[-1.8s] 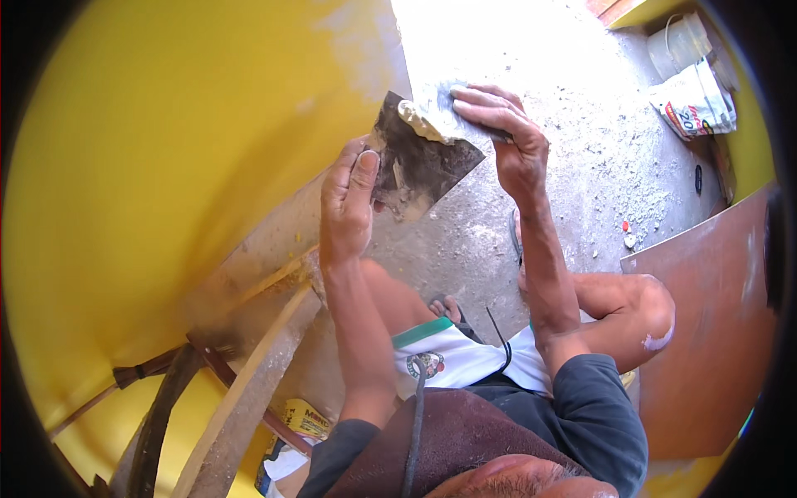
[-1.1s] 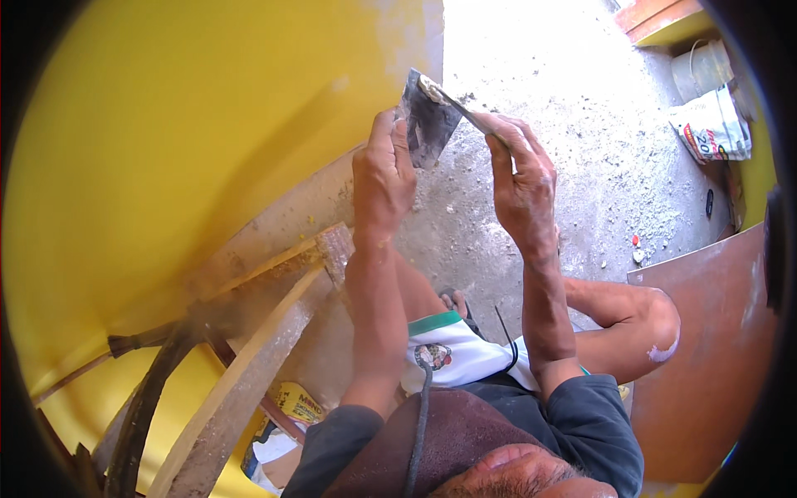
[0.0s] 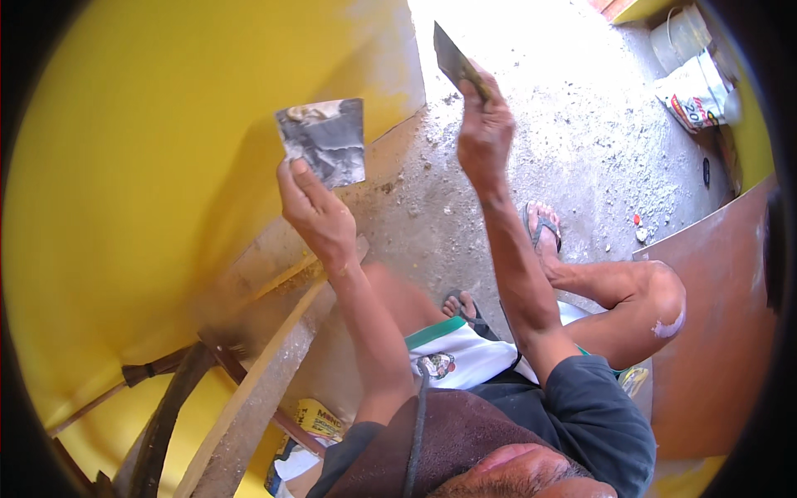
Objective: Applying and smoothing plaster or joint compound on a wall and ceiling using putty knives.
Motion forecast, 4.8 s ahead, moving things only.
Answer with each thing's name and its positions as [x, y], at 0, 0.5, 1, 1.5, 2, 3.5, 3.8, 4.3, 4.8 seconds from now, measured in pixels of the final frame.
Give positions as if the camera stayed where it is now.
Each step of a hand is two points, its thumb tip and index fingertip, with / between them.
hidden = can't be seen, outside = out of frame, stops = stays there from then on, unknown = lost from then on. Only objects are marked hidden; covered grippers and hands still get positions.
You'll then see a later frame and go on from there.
smaller metal putty blade: [324, 143] [293, 144] [276, 150] [273, 155] [262, 158] [300, 131] [303, 128] stops
wider metal putty blade: [456, 62] [409, 45] [415, 38] [390, 40] [406, 43] [447, 44] [452, 44] [479, 11] [433, 70]
left hand: [295, 162]/[306, 162] [271, 176]/[288, 173] [259, 188]/[279, 182] [254, 199]/[276, 193] [251, 199]/[270, 191] [280, 167]/[298, 161] [282, 163]/[301, 161] [281, 162]/[300, 158] [285, 158]/[300, 152]
right hand: [466, 85]/[456, 67] [403, 80]/[415, 41] [404, 62]/[404, 51] [383, 78]/[403, 32] [401, 62]/[401, 50] [468, 19]/[461, 24] [471, 36]/[461, 29] outside [455, 78]/[448, 73]

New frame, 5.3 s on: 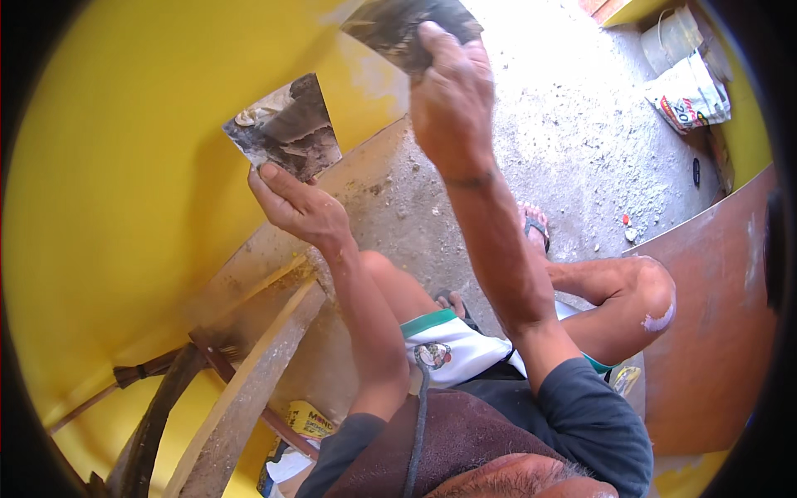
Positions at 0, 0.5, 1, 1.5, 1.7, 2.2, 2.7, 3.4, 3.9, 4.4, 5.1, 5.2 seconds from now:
smaller metal putty blade: [285, 129] [286, 130] [281, 135] [288, 128] [341, 121] [415, 146] [370, 141] [370, 187] [333, 203] stops
wider metal putty blade: [408, 30] [424, 57] [462, 39] outside outside [447, 100] [441, 166] [459, 122] [416, 132] [415, 130] [420, 135] [420, 135]
left hand: [267, 163]/[284, 160] [265, 163]/[283, 160] [263, 169]/[282, 165] [269, 162]/[287, 157] [301, 143]/[318, 136] [367, 133]/[385, 115] [339, 141]/[336, 123] [355, 186]/[351, 185] [312, 211]/[303, 214] [314, 210]/[307, 218] [312, 216]/[304, 222] [312, 216]/[305, 222]
right hand: [432, 57]/[434, 30] [444, 87]/[433, 57] [492, 28]/[482, 27] outside [547, 9]/outside [477, 116]/[449, 105] [468, 164]/[458, 150] [475, 125]/[466, 109] [425, 130]/[428, 125] [421, 126]/[424, 122] [428, 132]/[424, 136] [427, 132]/[424, 136]

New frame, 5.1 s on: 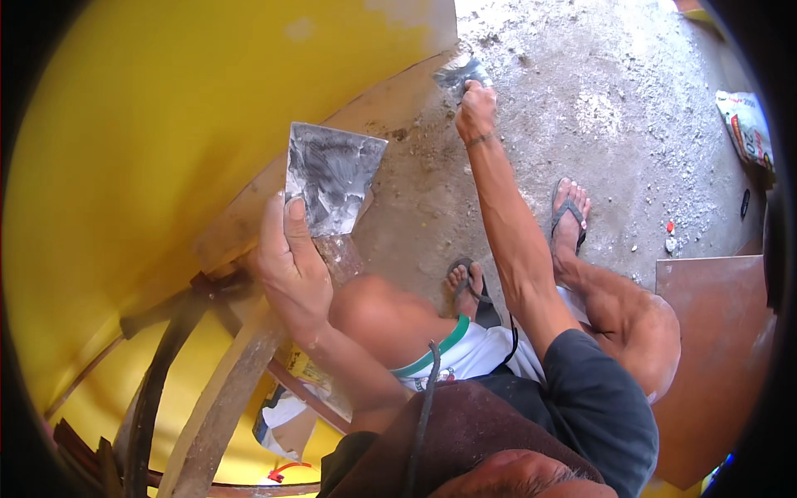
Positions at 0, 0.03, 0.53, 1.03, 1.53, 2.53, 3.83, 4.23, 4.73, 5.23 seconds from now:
smaller metal putty blade: [331, 176] [334, 174] [328, 178] [359, 161] [324, 184] [330, 166] [339, 132] [352, 132] [377, 150] [353, 184]
wider metal putty blade: [460, 76] [461, 75] [467, 69] [447, 45] [456, 69] [480, 65] [530, 29] [433, 120] [510, 64] [482, 52]
left hand: [296, 200]/[291, 199] [297, 199]/[293, 198] [292, 198]/[290, 201] [318, 181]/[311, 179] [289, 208]/[283, 204] [297, 187]/[296, 192] [304, 142]/[294, 134] [314, 140]/[324, 109] [313, 162]/[310, 134] [297, 201]/[299, 185]
right hand: [470, 73]/[466, 78] [470, 73]/[466, 78] [473, 66]/[475, 69] [441, 50]/[447, 49] [466, 74]/[463, 75] [493, 65]/[490, 65] [559, 56]/[551, 26] [485, 137]/[451, 135] [530, 61]/[523, 53] [496, 40]/[494, 49]

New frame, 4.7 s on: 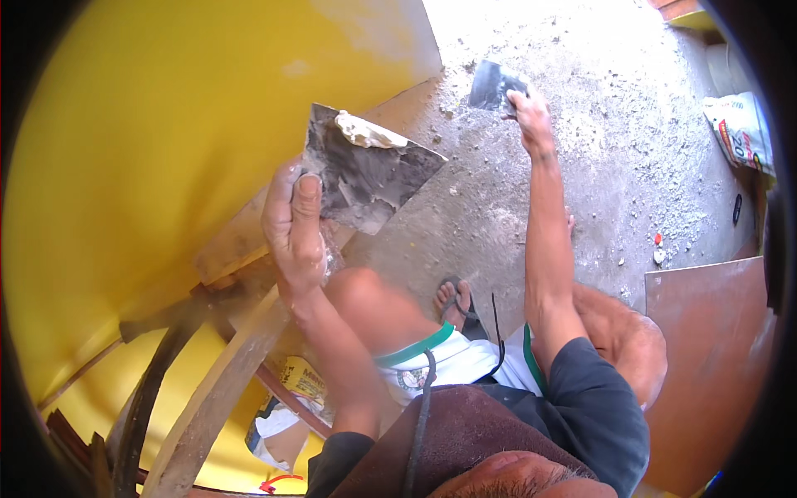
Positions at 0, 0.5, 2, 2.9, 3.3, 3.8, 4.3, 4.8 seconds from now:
smaller metal putty blade: [365, 168] [344, 198] [465, 119] [449, 109] [428, 185] [429, 162] [412, 195] [414, 114]
wider metal putty blade: [496, 88] [472, 78] [527, 99] [493, 137] [538, 124] [503, 115] [403, 126] [341, 135]
left hand: [310, 177]/[308, 153] [295, 211]/[298, 198] [417, 97]/[435, 83] [423, 111]/[422, 95] [411, 174]/[411, 164] [406, 161]/[411, 152] [384, 165]/[376, 173] [327, 180]/[328, 189]
right hand: [513, 86]/[508, 77] [485, 66]/[483, 75] [566, 120]/[555, 103] [519, 151]/[517, 132] [562, 139]/[556, 113] [524, 142]/[521, 113] [433, 153]/[435, 143] [396, 195]/[392, 168]

